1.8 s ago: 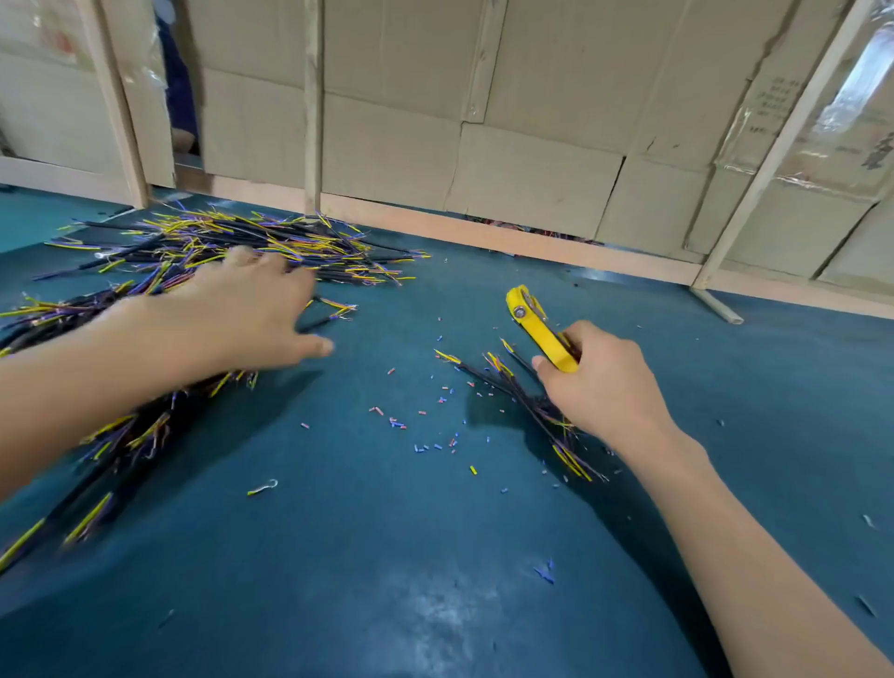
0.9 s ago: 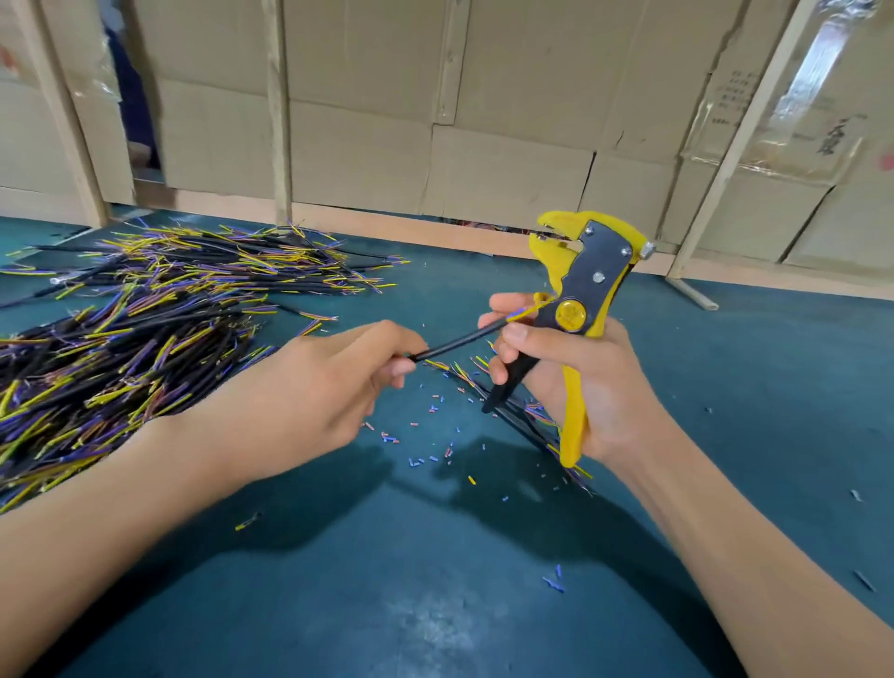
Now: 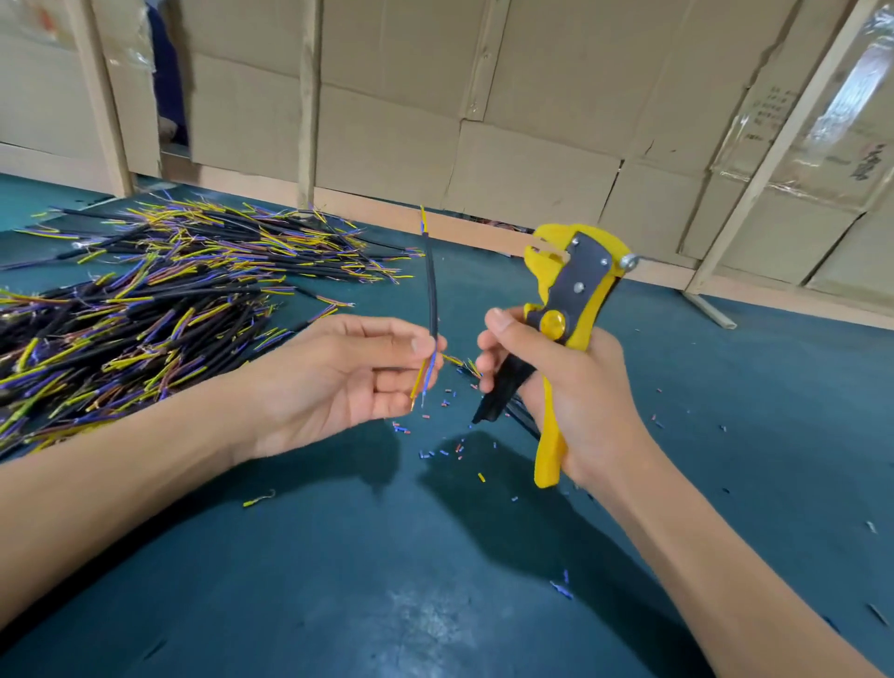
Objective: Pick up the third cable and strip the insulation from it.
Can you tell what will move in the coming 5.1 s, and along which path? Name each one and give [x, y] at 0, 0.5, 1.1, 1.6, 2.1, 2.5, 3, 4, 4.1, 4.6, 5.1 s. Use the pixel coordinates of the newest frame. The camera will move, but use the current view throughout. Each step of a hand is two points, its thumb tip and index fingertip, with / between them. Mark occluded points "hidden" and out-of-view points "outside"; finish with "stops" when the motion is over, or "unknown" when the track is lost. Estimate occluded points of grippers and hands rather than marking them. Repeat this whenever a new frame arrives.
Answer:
yellow and black wire stripper: [553, 324] [513, 346] [518, 343] [525, 340] [548, 332] [496, 371] [492, 350] [495, 367] [493, 369] stops
short black three-core cable: [432, 302] [410, 281] [403, 292] [366, 302] [357, 298] [310, 271] [279, 266] [276, 254] [275, 254] [272, 259] [276, 262]
left hand: [434, 357]/[448, 349] [428, 335]/[435, 324] [434, 339]/[434, 335] [409, 362]/[436, 362] [432, 349]/[446, 343] [396, 294]/[416, 303] [368, 274]/[386, 284] [388, 273]/[409, 273] [389, 272]/[408, 272] [393, 273]/[408, 271] [397, 273]/[412, 273]
right hand: [488, 322]/[490, 336] [444, 375]/[465, 366] [449, 379]/[471, 364] [448, 374]/[478, 359] [474, 327]/[484, 349] [462, 375]/[443, 398] [446, 349]/[409, 316] [432, 398]/[433, 418] [430, 398]/[432, 418] stops

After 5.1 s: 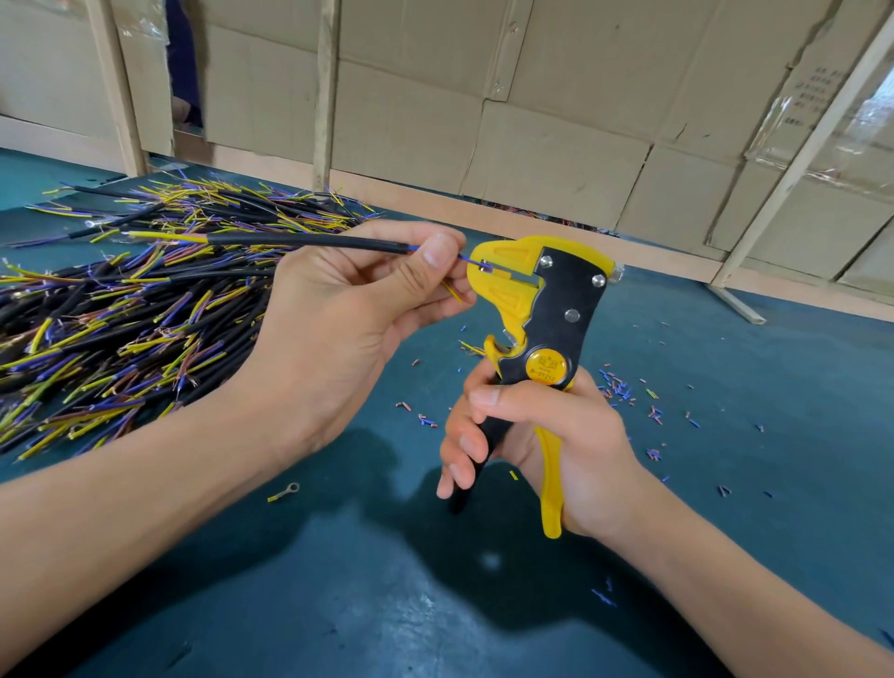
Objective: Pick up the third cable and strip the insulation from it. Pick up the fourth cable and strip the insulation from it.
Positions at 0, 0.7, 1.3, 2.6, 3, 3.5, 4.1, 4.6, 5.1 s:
yellow and black wire stripper: [545, 366] [567, 334] [593, 318] [546, 350] [545, 353] [550, 356] [564, 343] [711, 275] [698, 295]
short black three-core cable: [307, 239] [322, 221] [330, 247] [303, 241] [304, 245] [303, 247] [312, 256] [388, 292] [553, 416]
left hand: [438, 254]/[452, 254] [431, 271]/[454, 271] [436, 251]/[472, 264] [431, 242]/[454, 232] [426, 236]/[456, 224] [440, 247]/[460, 226] [440, 266]/[460, 251] [417, 349]/[428, 374] [508, 362]/[565, 330]
right hand: [468, 397]/[474, 416] [514, 374]/[533, 400] [508, 321]/[493, 343] [474, 393]/[470, 406] [473, 399]/[471, 409] [474, 399]/[477, 414] [474, 383]/[530, 412] [661, 275]/[663, 329] [670, 306]/[687, 338]

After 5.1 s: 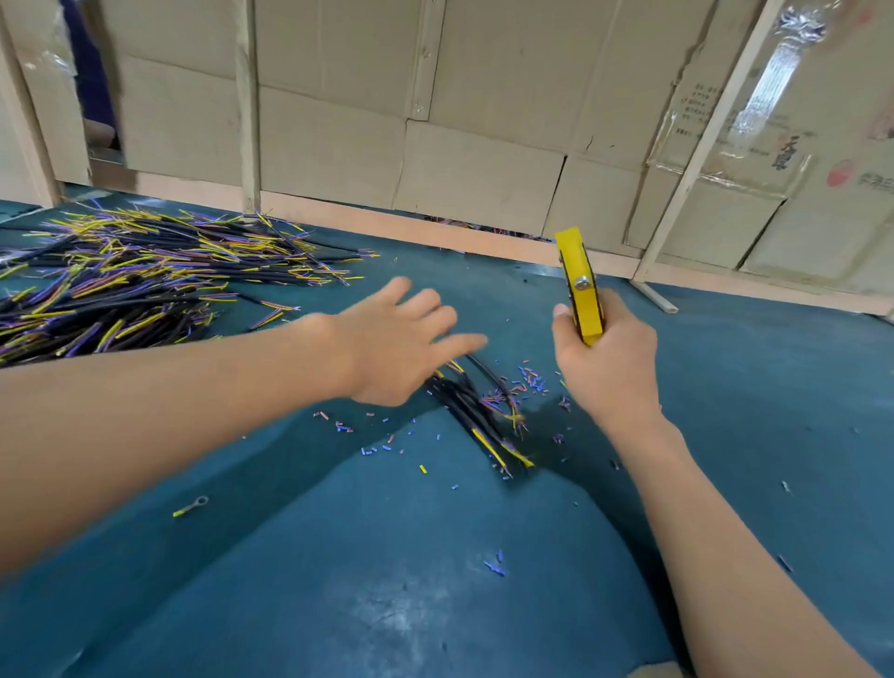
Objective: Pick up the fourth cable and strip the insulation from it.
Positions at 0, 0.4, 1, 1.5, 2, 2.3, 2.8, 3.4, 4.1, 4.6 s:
yellow and black wire stripper: [583, 294] [560, 294] [534, 285] [505, 304] [557, 286] [544, 290] [528, 296] [515, 297] [449, 348] [450, 353]
short black three-core cable: hidden [237, 340] [372, 288] [387, 346] [362, 339] [351, 352] [388, 329] [354, 334] [307, 297] [352, 270]
left hand: [426, 366]/[477, 332] [233, 366]/[197, 353] [357, 285]/[368, 271] [398, 351]/[396, 335] [372, 345]/[366, 347] [367, 347]/[390, 288] [396, 331]/[396, 317] [389, 326]/[395, 315] [342, 280]/[346, 276] [322, 269]/[361, 252]
right hand: [562, 305]/[577, 332] [539, 309]/[554, 331] [501, 299]/[515, 328] [433, 339]/[444, 329] [477, 296]/[491, 299] [467, 306]/[478, 301] [443, 313]/[458, 309] [432, 324]/[440, 313] [387, 407]/[391, 403] [390, 416]/[389, 409]

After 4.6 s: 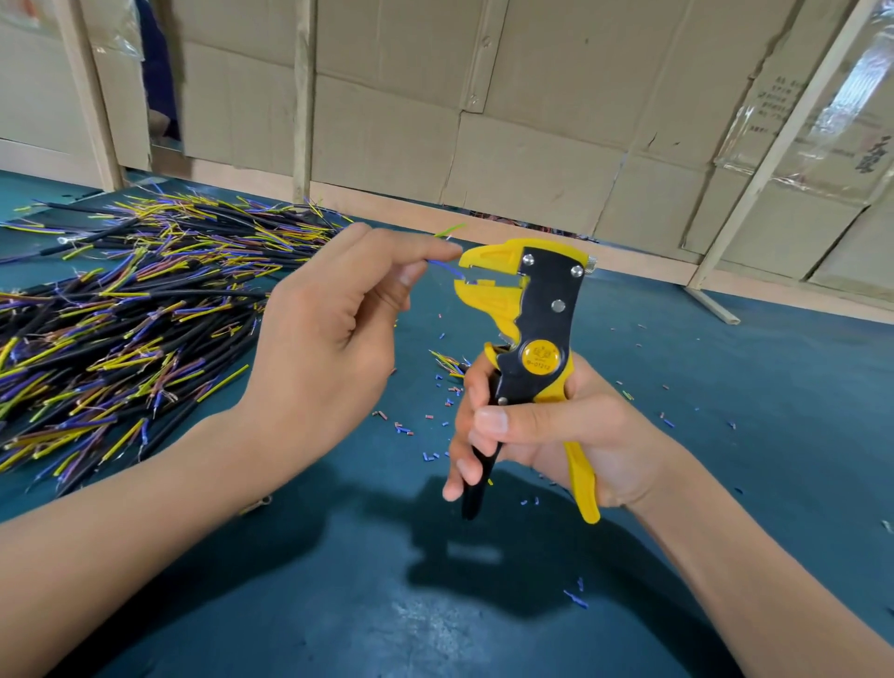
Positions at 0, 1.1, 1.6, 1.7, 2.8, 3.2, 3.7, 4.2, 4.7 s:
yellow and black wire stripper: [541, 358] [540, 358] [558, 340] [561, 346] [537, 361] [534, 361] [539, 374] [535, 378] [549, 357]
short black three-core cable: [436, 263] [458, 267] [449, 276] [454, 283] [431, 279] [428, 288] [420, 297] [428, 308] [426, 309]
left hand: [403, 260]/[446, 243] [414, 282]/[457, 235] [417, 282]/[461, 235] [421, 291]/[465, 241] [408, 266]/[438, 327] [416, 270]/[444, 343] [413, 267]/[421, 346] [422, 275]/[387, 343] [422, 279]/[394, 346]
right hand: [471, 424]/[469, 415] [454, 414]/[481, 424] [473, 368]/[533, 403] [477, 371]/[534, 405] [467, 401]/[487, 431] [464, 402]/[480, 427] [474, 420]/[492, 441] [458, 421]/[495, 450] [470, 412]/[534, 428]

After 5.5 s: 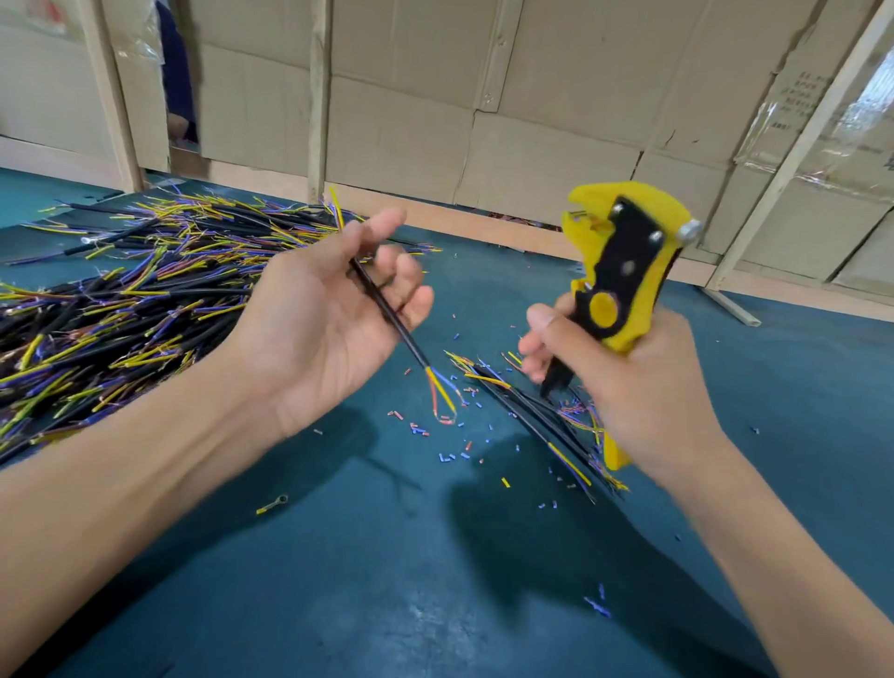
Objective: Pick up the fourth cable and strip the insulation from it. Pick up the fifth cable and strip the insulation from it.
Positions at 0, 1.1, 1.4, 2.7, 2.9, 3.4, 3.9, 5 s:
yellow and black wire stripper: [606, 308] [570, 344] [615, 285] [592, 318] [596, 317] [569, 332] [546, 363] [556, 353]
short black three-core cable: hidden [367, 340] [401, 303] [413, 337] [419, 334] [457, 293] [451, 273] [453, 279]
left hand: [372, 225]/[408, 216] [363, 338]/[326, 322] [381, 296]/[376, 297] [472, 320]/[466, 303] [468, 327]/[476, 319] [432, 287]/[437, 285] [422, 269]/[432, 264] [430, 269]/[446, 265]
right hand: [540, 316]/[550, 347] [542, 359]/[592, 374] [578, 285]/[596, 337] [512, 345]/[519, 317] [513, 344]/[521, 315] [505, 332]/[481, 356] [477, 380]/[449, 415] [461, 369]/[529, 415]

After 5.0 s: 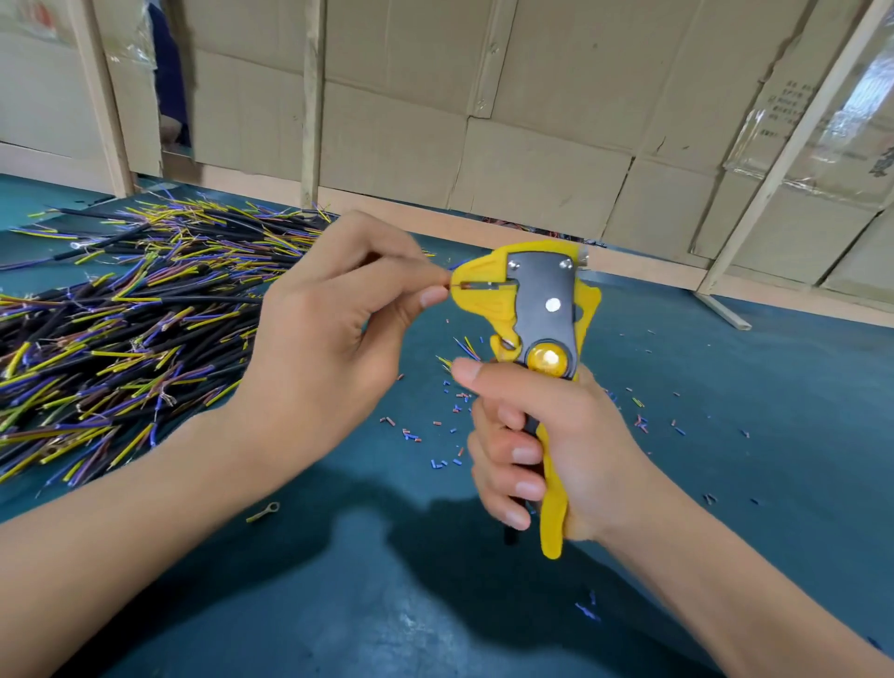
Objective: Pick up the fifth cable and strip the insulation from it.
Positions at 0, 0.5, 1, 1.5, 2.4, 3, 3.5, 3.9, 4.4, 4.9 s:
yellow and black wire stripper: [546, 359] [558, 353] [543, 367] [549, 359] [540, 356] [558, 341] [553, 344] [548, 349] [522, 355] [509, 342]
short black three-core cable: [444, 285] [361, 288] [360, 273] [415, 288] [389, 276] [435, 327] [409, 358] [395, 331] [387, 281] [371, 271]
left hand: [421, 276]/[437, 271] [414, 263]/[424, 250] [407, 266]/[406, 265] [390, 264]/[411, 282] [388, 279]/[420, 274] [455, 335]/[479, 298] [456, 321]/[464, 276] [459, 307]/[458, 256] [426, 270]/[394, 217] [408, 261]/[374, 217]
right hand: [452, 376]/[520, 421] [479, 361]/[501, 405] [465, 379]/[484, 426] [474, 365]/[493, 416] [467, 354]/[450, 391] [483, 338]/[475, 356] [488, 352]/[480, 360] [478, 344]/[467, 377] [510, 363]/[466, 386] [482, 340]/[433, 354]

